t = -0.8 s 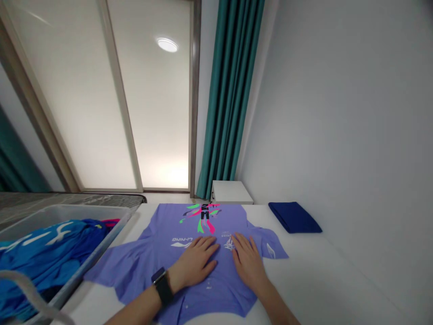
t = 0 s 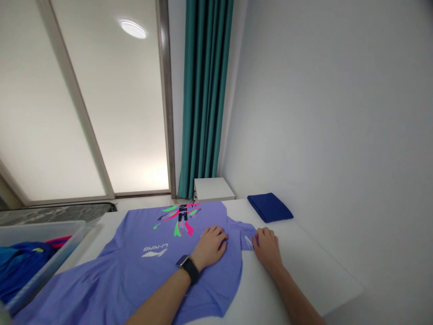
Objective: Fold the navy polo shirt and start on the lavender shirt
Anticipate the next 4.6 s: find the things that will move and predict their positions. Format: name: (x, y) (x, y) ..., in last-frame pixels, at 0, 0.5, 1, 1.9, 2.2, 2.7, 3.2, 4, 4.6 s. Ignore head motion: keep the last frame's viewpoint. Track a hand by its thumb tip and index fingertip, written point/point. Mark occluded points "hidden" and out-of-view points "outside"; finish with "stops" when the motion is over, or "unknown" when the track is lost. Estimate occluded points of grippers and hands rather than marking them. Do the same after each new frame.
left hand: (225, 243)/(228, 242) (226, 244)/(228, 242) (228, 246)/(229, 242) (249, 294)/(245, 260) (248, 297)/(245, 262) (228, 231)/(230, 222) (225, 230)/(227, 223) unknown
right hand: (256, 236)/(257, 238) (252, 221)/(250, 214) (263, 227)/(260, 216) (237, 239)/(238, 224) (239, 241)/(241, 227) (239, 240)/(240, 227) (247, 231)/(243, 222) (246, 219)/(241, 215) (247, 216)/(245, 217)

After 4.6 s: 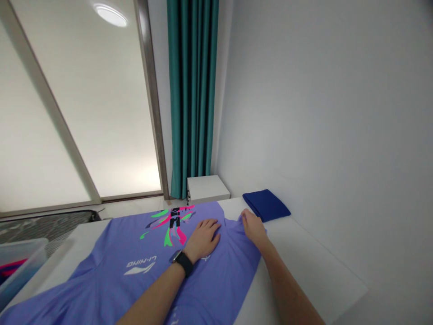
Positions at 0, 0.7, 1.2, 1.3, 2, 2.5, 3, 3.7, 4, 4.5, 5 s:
left hand: (219, 235)/(222, 226) (219, 235)/(222, 227) (219, 235)/(222, 227) (219, 234)/(222, 226) (232, 218)/(231, 221) (230, 214)/(230, 218) (229, 215)/(230, 219) (231, 215)/(229, 219) (230, 214)/(230, 218) (225, 211)/(228, 212) (215, 235)/(219, 237)
right hand: (244, 217)/(240, 218) (249, 217)/(241, 206) (247, 210)/(245, 212) (246, 211)/(244, 212) (246, 210)/(244, 211) (249, 208)/(249, 217) (249, 211)/(248, 216) (244, 214)/(246, 218) (248, 213)/(247, 218) (247, 212)/(248, 220) (247, 221)/(248, 222)

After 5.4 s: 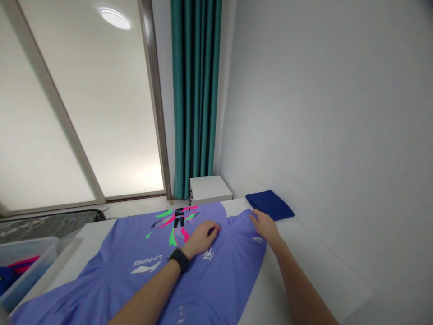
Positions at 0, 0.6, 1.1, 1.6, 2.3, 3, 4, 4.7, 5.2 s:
left hand: (217, 229)/(221, 232) (214, 221)/(218, 217) (213, 226)/(215, 217) (210, 227)/(213, 225) (209, 227)/(212, 225) (222, 240)/(223, 242) (223, 283)/(226, 285) (224, 289)/(226, 283) (201, 230)/(201, 233)
right hand: (251, 216)/(251, 214) (236, 217)/(230, 219) (224, 221)/(217, 216) (228, 219)/(221, 215) (222, 260)/(220, 238) (238, 244)/(232, 231) (240, 244)/(233, 233) stops

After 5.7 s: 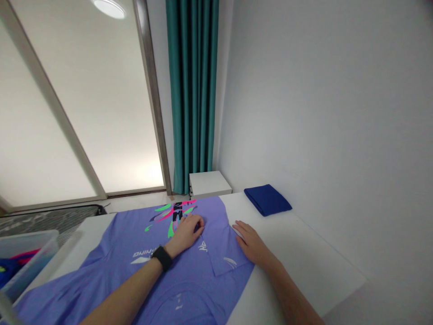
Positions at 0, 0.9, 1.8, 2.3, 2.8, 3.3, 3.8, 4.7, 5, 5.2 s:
left hand: (202, 227)/(202, 228) (200, 225)/(202, 227) (200, 226)/(202, 228) (201, 225)/(204, 223) (199, 226)/(204, 226) (216, 218)/(216, 218) (221, 214)/(221, 214) (209, 219)/(212, 213) (206, 221)/(207, 219) (202, 223)/(204, 221)
right hand: (238, 236)/(232, 226) (233, 239)/(226, 230) (253, 258)/(240, 242) (236, 243)/(229, 231) (219, 249)/(221, 231) (224, 248)/(226, 230) (223, 248)/(223, 232) unknown

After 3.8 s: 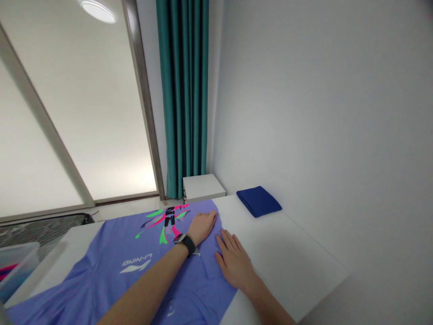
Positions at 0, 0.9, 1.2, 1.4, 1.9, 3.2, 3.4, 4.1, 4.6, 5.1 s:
left hand: (214, 218)/(214, 218) (202, 223)/(205, 217) (199, 225)/(200, 223) (195, 228)/(197, 226) (194, 230)/(197, 229) (194, 231)/(195, 220) (194, 231)/(195, 221) (213, 257)/(215, 235) (210, 249)/(206, 232) (208, 248)/(206, 232)

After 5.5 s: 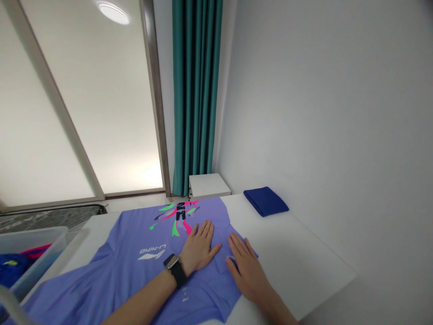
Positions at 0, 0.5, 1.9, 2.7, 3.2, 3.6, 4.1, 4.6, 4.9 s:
left hand: (221, 244)/(216, 227) (226, 250)/(223, 226) (210, 245)/(210, 227) (186, 258)/(189, 237) (169, 269)/(176, 247) (151, 259)/(160, 250) (136, 253)/(146, 237) (86, 268)/(86, 273) (62, 298)/(68, 292)
right hand: (228, 259)/(228, 238) (241, 257)/(241, 239) (221, 245)/(220, 229) (209, 254)/(209, 235) (204, 256)/(201, 236) (161, 262)/(161, 246) (158, 268)/(159, 250) stops

